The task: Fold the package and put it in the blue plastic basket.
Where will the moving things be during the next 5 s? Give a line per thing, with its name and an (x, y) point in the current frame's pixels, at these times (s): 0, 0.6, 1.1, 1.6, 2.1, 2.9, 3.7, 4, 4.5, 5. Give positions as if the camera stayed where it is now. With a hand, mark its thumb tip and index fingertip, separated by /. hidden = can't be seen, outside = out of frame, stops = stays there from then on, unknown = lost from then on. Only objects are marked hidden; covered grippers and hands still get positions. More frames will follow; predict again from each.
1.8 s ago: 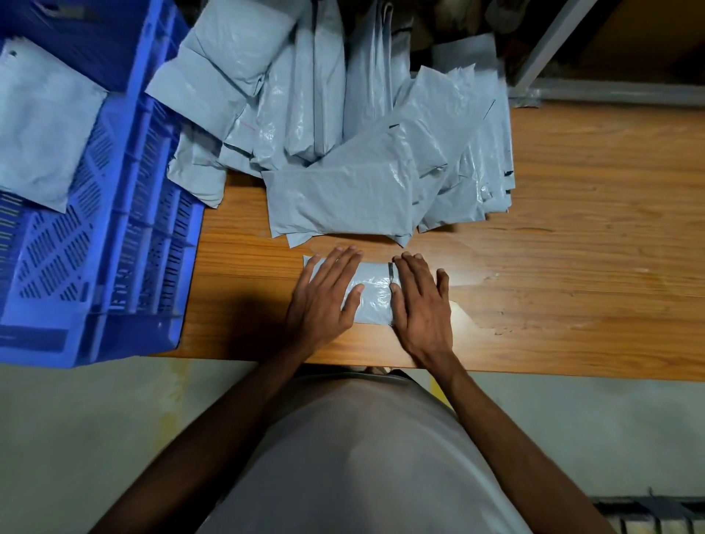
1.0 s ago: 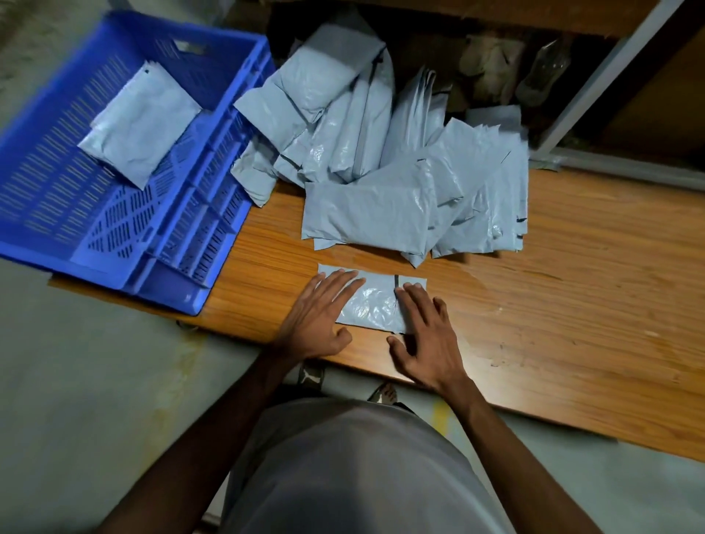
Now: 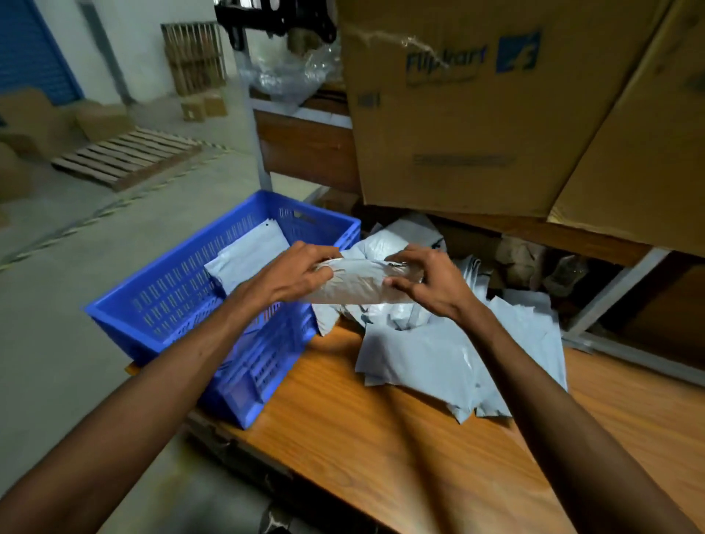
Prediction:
grey plastic mailer package: (355, 282) (286, 213) (269, 221) (273, 246) (278, 253) (275, 262) (275, 263) (275, 260) (265, 253) (261, 256)
left hand: (330, 270)/(340, 270) (242, 194)/(252, 197) (227, 209)/(233, 210) (252, 244)/(249, 242) (252, 258)/(253, 236) (250, 253)/(256, 238) (250, 259)/(254, 233) (251, 254)/(253, 235) (258, 245)/(265, 227) (332, 252)/(340, 236)
right hand: (383, 279)/(387, 262) (296, 197)/(300, 182) (273, 198)/(291, 175) (266, 237)/(278, 229) (275, 243)/(281, 238) (271, 243)/(282, 241) (272, 248)/(279, 242) (271, 247)/(280, 243) (277, 230)/(281, 224) (361, 255)/(363, 246)

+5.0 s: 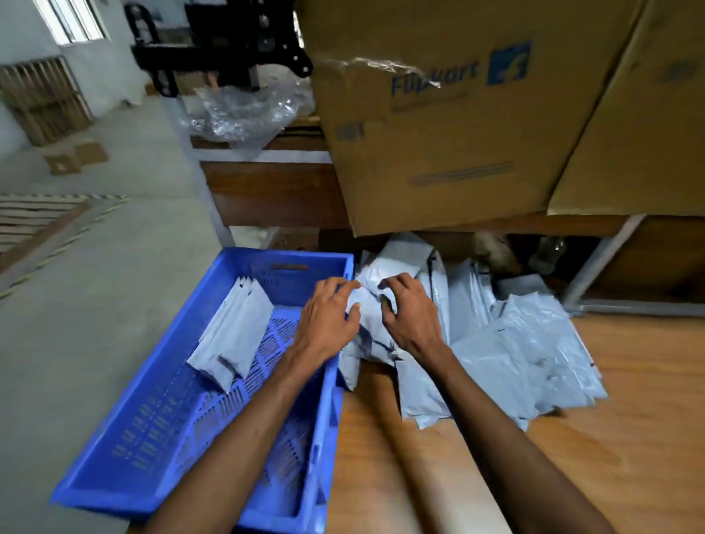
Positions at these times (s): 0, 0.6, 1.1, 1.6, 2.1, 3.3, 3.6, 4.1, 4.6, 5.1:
grey plastic mailer package: (457, 385) (474, 394) (491, 445) (494, 497) (487, 495) (472, 493) (472, 493) (472, 492) (474, 493) (478, 490)
grey plastic mailer package: hidden (471, 353) (475, 398) (468, 436) (461, 399) (455, 401) stops
left hand: (356, 306)/(356, 285) (429, 405)/(423, 361) (436, 445)/(430, 403) (429, 437)/(430, 442) (428, 395)/(430, 377) (452, 496)/(441, 451) (452, 494)/(441, 451) (454, 495)/(443, 452) (471, 493)/(459, 448) (472, 490)/(463, 447)
right hand: (385, 299)/(383, 288) (469, 399)/(462, 368) (498, 453)/(483, 418) (503, 492)/(491, 466) (491, 488)/(477, 458) (478, 498)/(480, 456) (478, 497)/(480, 456) (477, 497)/(479, 455) (502, 493)/(500, 453) (501, 491)/(499, 450)

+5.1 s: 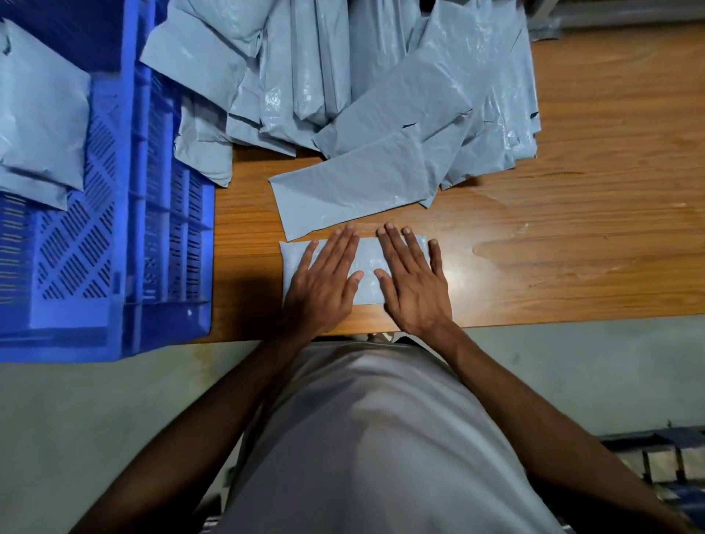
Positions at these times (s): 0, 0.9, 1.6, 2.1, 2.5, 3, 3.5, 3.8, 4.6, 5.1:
left hand: (357, 271)/(352, 233) (375, 269)/(366, 232) (321, 276)/(313, 240) (321, 277)/(315, 242) (325, 276)/(331, 238) (330, 323)/(339, 293) (348, 276)/(340, 238) (349, 274)/(341, 236) (354, 270)/(349, 235) (378, 263)/(371, 225)
right hand: (386, 268)/(391, 231) (404, 270)/(405, 234) (349, 275)/(351, 238) (349, 272)/(351, 238) (378, 280)/(372, 231) (393, 317)/(387, 289) (380, 278)/(384, 240) (381, 275)/(384, 238) (392, 271)/(394, 236) (404, 267)/(406, 231)

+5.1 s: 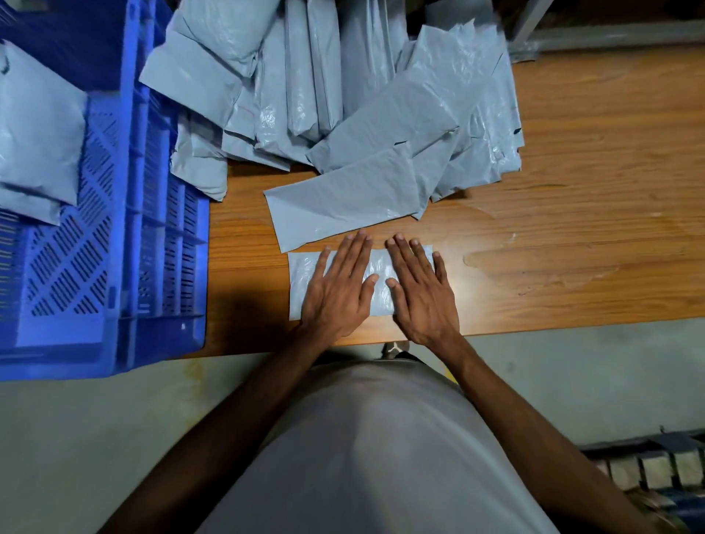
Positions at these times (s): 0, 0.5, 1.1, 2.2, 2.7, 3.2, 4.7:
left hand: (371, 274)/(364, 236) (371, 274)/(364, 238) (388, 276)/(382, 240) (333, 280)/(327, 247) (334, 281)/(329, 248) (327, 279)/(332, 266) (347, 286)/(338, 250)
right hand: (397, 277)/(398, 243) (396, 278)/(397, 243) (414, 276)/(414, 242) (362, 276)/(360, 241) (362, 275)/(362, 242) (401, 279)/(395, 260) (376, 283)/(375, 247)

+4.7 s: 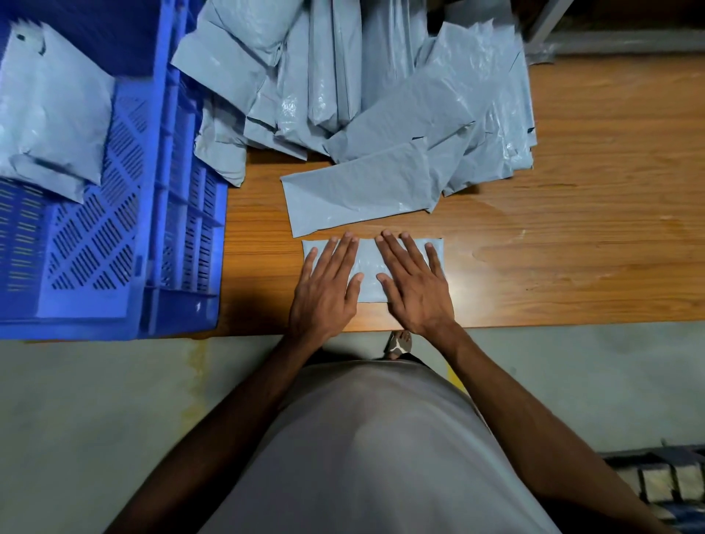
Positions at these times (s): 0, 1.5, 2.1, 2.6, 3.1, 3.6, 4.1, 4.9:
grey plastic mailer package: (373, 270) (372, 271) (341, 280) (222, 183) (28, 122) (70, 121) (73, 110) (69, 115)
left hand: (358, 274)/(351, 239) (385, 274)/(377, 238) (348, 263)/(343, 245) (204, 173)/(198, 160) outside (25, 137)/(26, 126) (28, 131)/(18, 115) (17, 121)/outside
right hand: (386, 272)/(387, 237) (406, 271)/(407, 238) (379, 260)/(366, 235) (290, 131)/(248, 107) (55, 41)/outside (86, 66)/(61, 57) (73, 96)/(81, 69) (64, 87)/(68, 59)

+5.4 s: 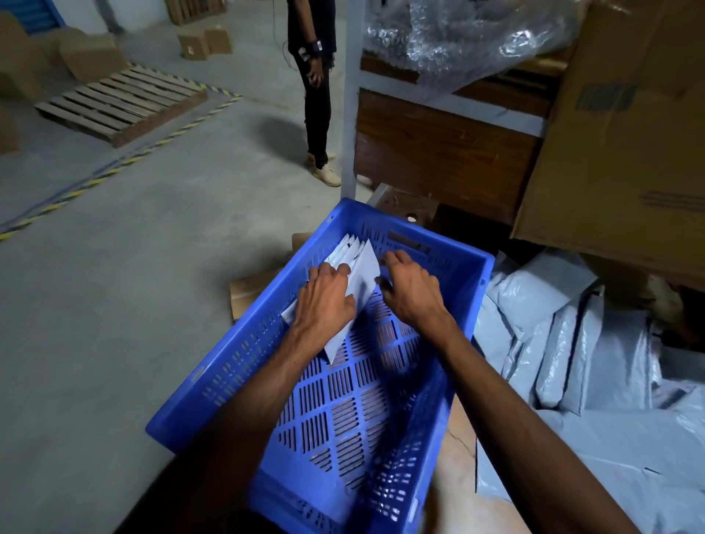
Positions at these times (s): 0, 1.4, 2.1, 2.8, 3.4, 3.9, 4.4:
grey plastic mailer package: (534, 468) (546, 495) (542, 532) outside outside stops
left hand: (349, 295)/(342, 272) outside/(513, 507) (528, 522)/(543, 506) outside/(538, 517) outside/(537, 514) outside/(543, 514) outside/(562, 521)
right hand: (380, 278)/(386, 261) outside/(561, 533) outside/(602, 533) outside outside outside outside

